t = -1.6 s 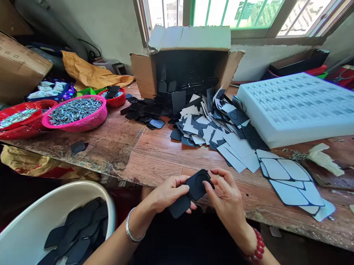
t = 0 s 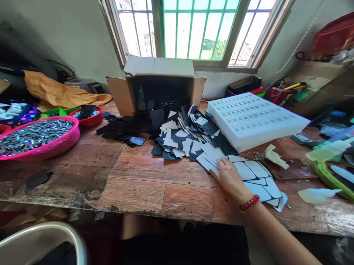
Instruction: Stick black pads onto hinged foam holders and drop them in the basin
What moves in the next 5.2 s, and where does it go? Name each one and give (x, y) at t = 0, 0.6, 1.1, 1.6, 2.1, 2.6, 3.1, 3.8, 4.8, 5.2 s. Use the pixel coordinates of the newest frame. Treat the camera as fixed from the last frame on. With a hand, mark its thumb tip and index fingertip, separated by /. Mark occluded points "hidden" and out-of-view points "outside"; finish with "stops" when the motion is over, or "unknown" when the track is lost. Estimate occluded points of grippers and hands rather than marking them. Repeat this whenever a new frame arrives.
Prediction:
black hinged holder: hidden hidden hidden hidden hidden hidden (157, 186) (141, 178) (140, 176) (134, 181)
black hinged holder: hidden hidden hidden hidden hidden hidden (161, 169) (162, 175) (159, 193) (155, 189)
black hinged holder: (158, 149) (158, 149) (158, 149) (158, 149) (158, 149) (158, 149) (158, 149) (158, 149) (158, 149) (147, 150)
right hand: (211, 169)/(214, 162) (217, 152)/(219, 152) (213, 144)/(212, 146) (180, 136)/(176, 134) (168, 111)/(167, 109) (164, 113)/(164, 113) (173, 186)/(161, 181) (172, 182)/(168, 174) (160, 165)/(154, 164) (149, 149)/(148, 152)

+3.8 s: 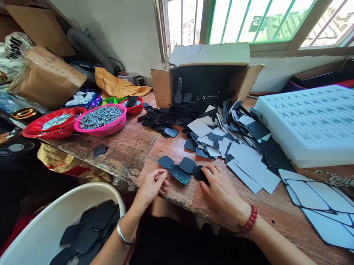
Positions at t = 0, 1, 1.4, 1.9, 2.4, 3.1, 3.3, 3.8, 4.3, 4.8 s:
black hinged holder: (174, 169) (173, 166) (167, 170) (167, 169) (166, 169) (167, 169) (167, 168) (167, 172) stops
black hinged holder: (194, 170) (189, 188) (186, 183) (183, 179) stops
black hinged holder: (190, 145) (190, 145) (182, 142) (208, 178) (205, 183) (203, 181) (203, 179) (205, 186) (203, 187) (200, 194)
black hinged holder: (170, 132) (170, 132) (170, 132) (170, 132) (170, 132) (170, 132) (170, 132) (173, 133) (170, 131) (212, 184)
left hand: (167, 172)/(165, 172) (183, 185)/(181, 169) (186, 196)/(191, 180) (183, 185)/(186, 170) (176, 179)/(175, 164) (183, 184)/(183, 169) (184, 184)/(184, 169) (169, 136)/(177, 131) (168, 128)/(174, 127) (205, 154)/(208, 160)
right hand: (203, 181)/(200, 171) (193, 160)/(186, 158) (184, 142)/(182, 144) (199, 197)/(190, 202) (201, 195)/(203, 179) (196, 187)/(198, 171) (197, 187)/(199, 181) (212, 175)/(213, 163) (209, 178)/(208, 171) (224, 188)/(221, 174)

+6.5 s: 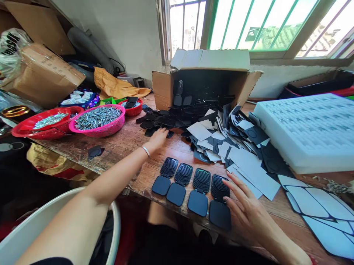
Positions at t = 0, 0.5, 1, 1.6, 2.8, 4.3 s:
black hinged holder: hidden hidden (237, 230) (257, 216) (242, 211) (246, 213)
black hinged holder: hidden hidden (167, 133) (167, 133) (167, 133) (136, 150)
right hand: (227, 197)/(221, 182) (242, 211)/(232, 205) (248, 199)/(238, 189) (267, 207)/(257, 192) (238, 214)/(233, 193) (259, 214)/(255, 207)

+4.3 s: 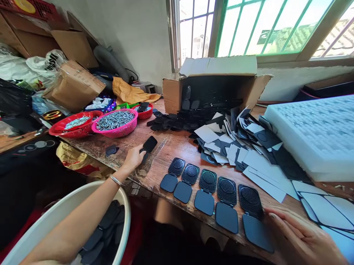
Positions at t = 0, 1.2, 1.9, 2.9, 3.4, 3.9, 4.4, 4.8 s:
black hinged holder: (147, 149) (162, 165) (159, 170) stops
small translucent glue bottle: outside outside outside (283, 194) (276, 186) (274, 184) (280, 188) (279, 195)
left hand: (147, 153)/(149, 148) (170, 174)/(169, 167) (261, 237)/(258, 214) (268, 239)/(255, 210) (267, 239)/(255, 210) (267, 239)/(255, 211) (268, 239)/(254, 210) (265, 241)/(254, 210)
right hand: (268, 219)/(264, 211) (251, 213)/(243, 197) outside (289, 190)/(296, 199) (273, 178)/(280, 187) (270, 177)/(276, 185) (273, 182)/(280, 191) (267, 191)/(272, 196)

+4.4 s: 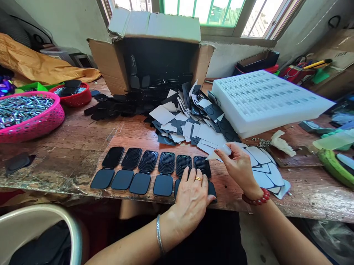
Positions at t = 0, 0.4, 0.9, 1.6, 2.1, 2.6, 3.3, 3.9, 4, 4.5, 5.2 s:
black hinged holder: (183, 173) (183, 173) (183, 173) (185, 175) (186, 175) (185, 176) (185, 176) (184, 180) stops
small translucent glue bottle: (221, 152) (220, 159) (210, 148) (208, 149) (195, 147) (188, 156) (196, 154) (177, 143) (175, 142) (175, 148) (171, 146)
left hand: (214, 194)/(205, 175) (213, 196)/(205, 176) (215, 194)/(206, 175) (190, 189)/(190, 176) (189, 193)/(188, 175) (190, 193)/(188, 176) (190, 194)/(188, 177) (173, 187)/(171, 172) stops
right hand: (216, 149)/(221, 154) (212, 158)/(215, 160) (203, 147)/(208, 152) (205, 143)/(210, 150) (193, 143)/(202, 149) (186, 154)/(193, 159) (194, 151)/(201, 155) (175, 138)/(183, 144) (173, 139)/(181, 144) (174, 146)/(183, 151) (171, 144)/(179, 147)

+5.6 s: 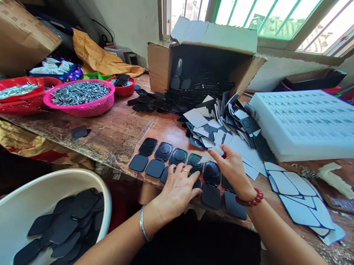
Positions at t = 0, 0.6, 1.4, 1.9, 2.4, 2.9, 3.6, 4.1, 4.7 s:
small translucent glue bottle: (214, 152) (194, 139) (182, 143) (197, 144) (179, 132) (177, 138) (173, 132) (171, 129) (158, 127)
left hand: (200, 189)/(199, 173) (178, 178)/(178, 167) (178, 179)/(178, 167) (174, 175)/(174, 164) (164, 170)/(163, 160) (163, 171)/(163, 160) (163, 171)/(163, 160) (151, 162)/(151, 152) (148, 165)/(147, 154)
right hand: (208, 149)/(216, 157) (189, 137)/(193, 140) (177, 142)/(184, 146) (191, 141)/(197, 146) (174, 130)/(179, 134) (172, 137)/(179, 141) (169, 133)/(175, 137) (165, 128)/(171, 132) (154, 125)/(160, 129)

